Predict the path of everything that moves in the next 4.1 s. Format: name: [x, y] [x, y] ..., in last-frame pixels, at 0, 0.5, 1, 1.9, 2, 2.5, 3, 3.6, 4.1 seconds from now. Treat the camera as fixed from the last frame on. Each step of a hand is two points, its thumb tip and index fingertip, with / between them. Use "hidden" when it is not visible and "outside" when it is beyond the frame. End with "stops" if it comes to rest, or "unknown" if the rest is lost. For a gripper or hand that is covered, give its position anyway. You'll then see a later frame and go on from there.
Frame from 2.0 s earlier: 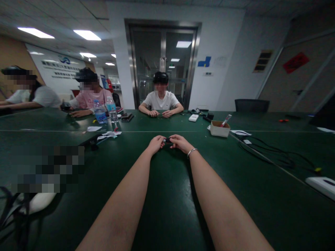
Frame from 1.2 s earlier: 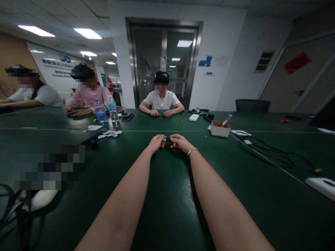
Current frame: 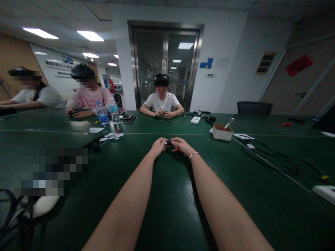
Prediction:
left hand: [166, 140]/[168, 141] [168, 143]/[167, 139] [168, 143]/[167, 140] [169, 144]/[167, 141] [170, 144]/[167, 141] [169, 143]/[167, 141] [167, 140]/[167, 142] [167, 140]/[167, 141] [142, 140]/[140, 138]

